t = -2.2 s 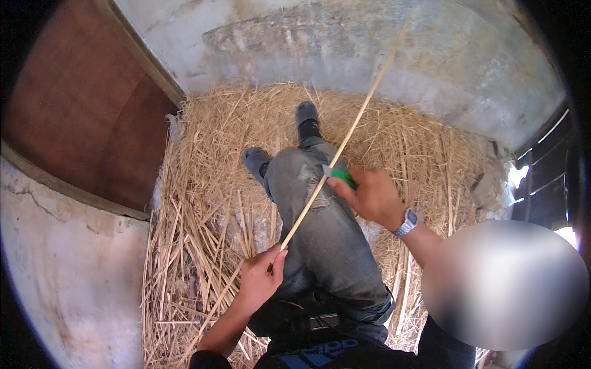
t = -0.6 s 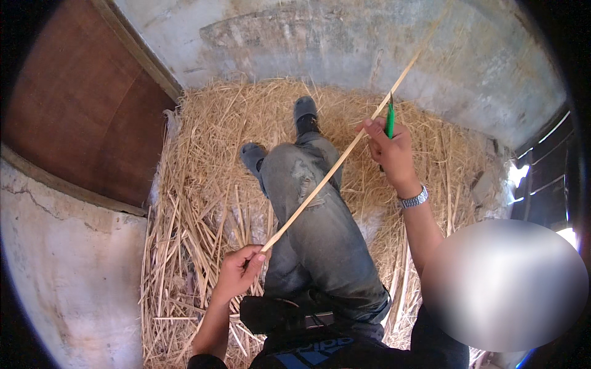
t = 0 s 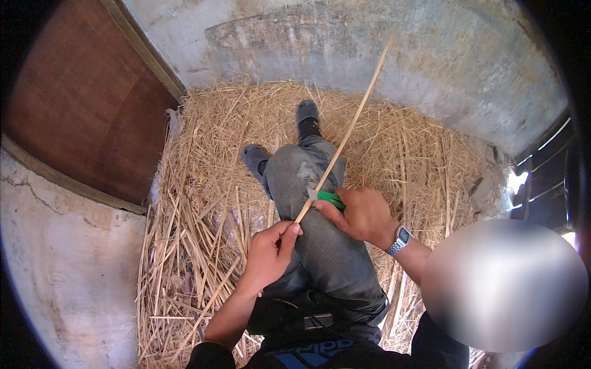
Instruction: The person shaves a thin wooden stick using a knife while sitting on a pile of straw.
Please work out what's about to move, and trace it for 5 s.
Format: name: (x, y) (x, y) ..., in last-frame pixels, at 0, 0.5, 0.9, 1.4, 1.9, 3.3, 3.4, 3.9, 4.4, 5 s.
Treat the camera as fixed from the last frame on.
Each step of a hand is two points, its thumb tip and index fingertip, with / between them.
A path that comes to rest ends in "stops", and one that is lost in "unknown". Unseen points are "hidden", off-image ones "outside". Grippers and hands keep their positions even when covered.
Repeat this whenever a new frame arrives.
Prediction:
long thin wooden stick: (307, 206) (303, 203) (302, 209) (300, 206) (323, 187) (323, 183) (325, 182) (334, 181) (334, 178) (313, 196)
green utility knife: (331, 198) (321, 201) (330, 191) (374, 150) (415, 109) (407, 113) (426, 102) (453, 95) (450, 131) (395, 153)
left hand: (296, 229)/(298, 234) (288, 238)/(288, 234) (268, 271)/(268, 267) (235, 291)/(235, 289) (227, 284)/(226, 281) (226, 283)/(228, 280) (227, 282)/(228, 278) (227, 278)/(228, 277) (233, 279)/(233, 275) (284, 239)/(286, 236)
right hand: (319, 208)/(344, 208) (310, 211)/(338, 209) (317, 198)/(341, 201) (387, 103)/(394, 122) (403, 103)/(394, 123) (384, 105)/(386, 119) (407, 86)/(401, 100) (437, 80)/(430, 83) (466, 110)/(452, 106) (387, 167)/(398, 157)

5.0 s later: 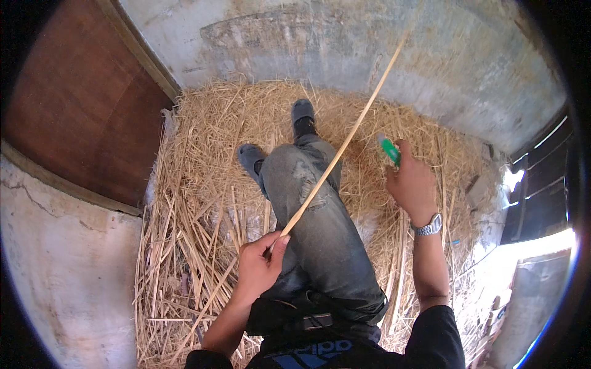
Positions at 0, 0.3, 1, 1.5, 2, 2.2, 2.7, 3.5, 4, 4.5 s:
long thin wooden stick: (311, 196) (316, 191) (311, 194) (308, 197) (312, 195) (310, 196) (303, 203) (302, 209) (305, 203) (295, 210)
green utility knife: (392, 152) (382, 176) (325, 212) (322, 208) (328, 206) (327, 205) (318, 209) (379, 136) (331, 191) (342, 156)
left hand: (282, 240)/(284, 237) (284, 239)/(283, 235) (286, 238)/(281, 230) (281, 244)/(277, 237) (286, 241)/(281, 236) (285, 243)/(280, 236) (270, 263)/(267, 255) (249, 287)/(249, 281) (271, 261)/(269, 255) (260, 270)/(258, 262)
right hand: (385, 166)/(396, 156) (383, 183)/(393, 184) (317, 220)/(339, 216) (319, 213)/(341, 211) (319, 217)/(344, 216) (317, 215)/(343, 215) (309, 220)/(337, 215) (366, 140)/(374, 154) (322, 200)/(346, 202) (332, 158)/(350, 166)

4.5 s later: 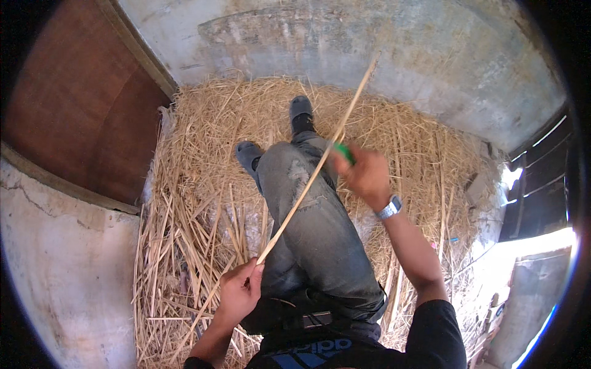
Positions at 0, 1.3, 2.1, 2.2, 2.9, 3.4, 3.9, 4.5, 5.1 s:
long thin wooden stick: (295, 207) (295, 200) (296, 192) (299, 184) (315, 175) (315, 174) (302, 196) (307, 184) (308, 186)
green utility knife: (344, 152) hidden (339, 166) (342, 155) (393, 104) (351, 146) (327, 169) (354, 151) (361, 147)
left hand: (260, 268)/(258, 260) (233, 280)/(231, 271) (231, 278)/(230, 270) (234, 276)/(233, 268) (226, 279)/(224, 272) (235, 270)/(232, 261) (268, 252)/(265, 246) (250, 257)/(244, 261) (245, 259)/(239, 262)
right hand: (333, 154)/(351, 163) (420, 91)/(421, 118) (333, 176)/(356, 174) (335, 162)/(357, 161) (374, 100)/(370, 112) (323, 159)/(329, 163) (309, 183)/(319, 182) (347, 154)/(363, 160) (358, 149)/(373, 156)

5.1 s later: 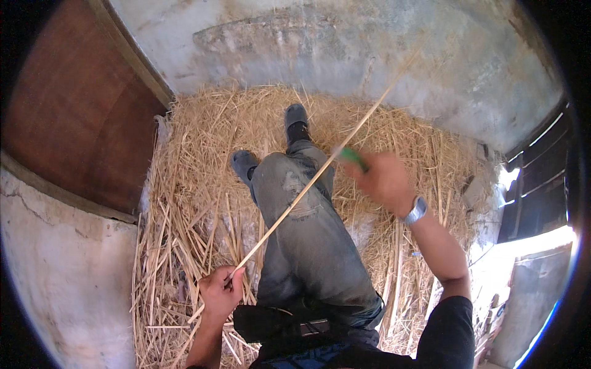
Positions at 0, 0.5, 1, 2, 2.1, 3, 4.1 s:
long thin wooden stick: (300, 196) (302, 192) (301, 192) (306, 186) (305, 183) (299, 193) (304, 187)
green utility knife: (352, 157) (381, 124) (347, 153) (397, 109) (394, 116) (318, 198) (372, 122)
right hand: (349, 159)/(364, 165) (379, 130)/(387, 152) (336, 162)/(357, 168) (393, 117)/(389, 136) (383, 118)/(377, 138) (312, 207)/(332, 200) (374, 125)/(374, 136)

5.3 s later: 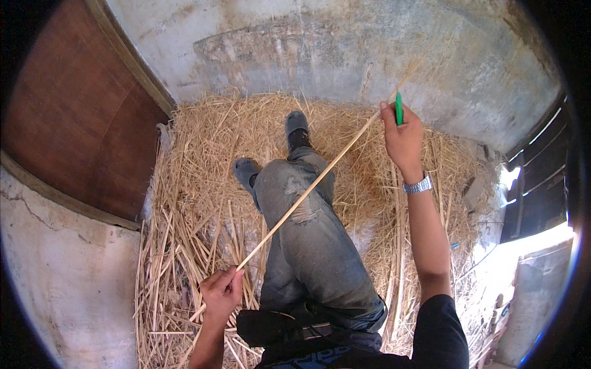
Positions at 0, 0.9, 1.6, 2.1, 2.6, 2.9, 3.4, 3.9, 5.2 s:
long thin wooden stick: (307, 193) (303, 197) (299, 193) (306, 198) (310, 195) (311, 193) (298, 220) (291, 222) (289, 219)
green utility knife: (399, 110) (326, 192) (329, 181) (374, 141) (398, 128) (366, 153) (331, 190) (357, 145) (379, 121)
left hand: (239, 271)/(235, 268) (242, 273)/(237, 271) (241, 272)/(236, 270) (242, 275)/(238, 273) (241, 273)/(237, 273) (245, 271)/(241, 272) (277, 254)/(275, 251) (276, 252)/(271, 249) (253, 270)/(251, 266)
right hand: (384, 104)/(386, 115) (319, 198)/(340, 194) (329, 178)/(346, 176) (368, 140)/(378, 158) (377, 124)/(372, 131) (340, 157)/(341, 163) (319, 200)/(335, 196) (337, 156)/(356, 162) (359, 135)/(371, 141)

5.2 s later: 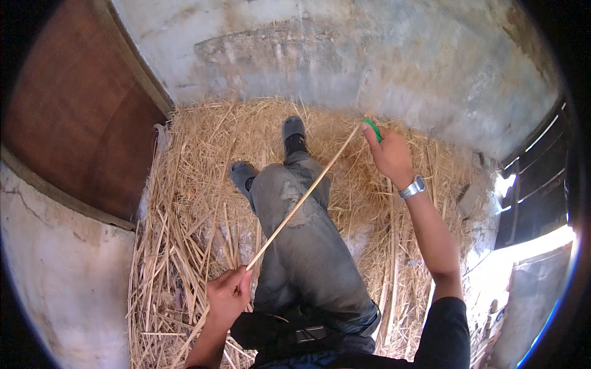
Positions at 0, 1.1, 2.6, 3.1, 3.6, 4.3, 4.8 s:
long thin wooden stick: (284, 223) (291, 211) (290, 212) (281, 214) (284, 215) (284, 246) (277, 255)
green utility knife: (373, 127) (348, 160) (357, 138) (328, 171) (396, 106) (318, 212) (367, 139)
left hand: (247, 273)/(245, 269) (246, 273)/(245, 272) (256, 265)/(261, 270) (240, 278)/(244, 281) (228, 287)/(230, 291) (281, 252)/(282, 253) (270, 268)/(265, 270)
right hand: (353, 141)/(365, 148) (318, 171)/(325, 179) (338, 147)/(352, 156) (326, 166)/(345, 166) (385, 98)/(373, 113) (308, 217)/(326, 216) (345, 141)/(364, 159)

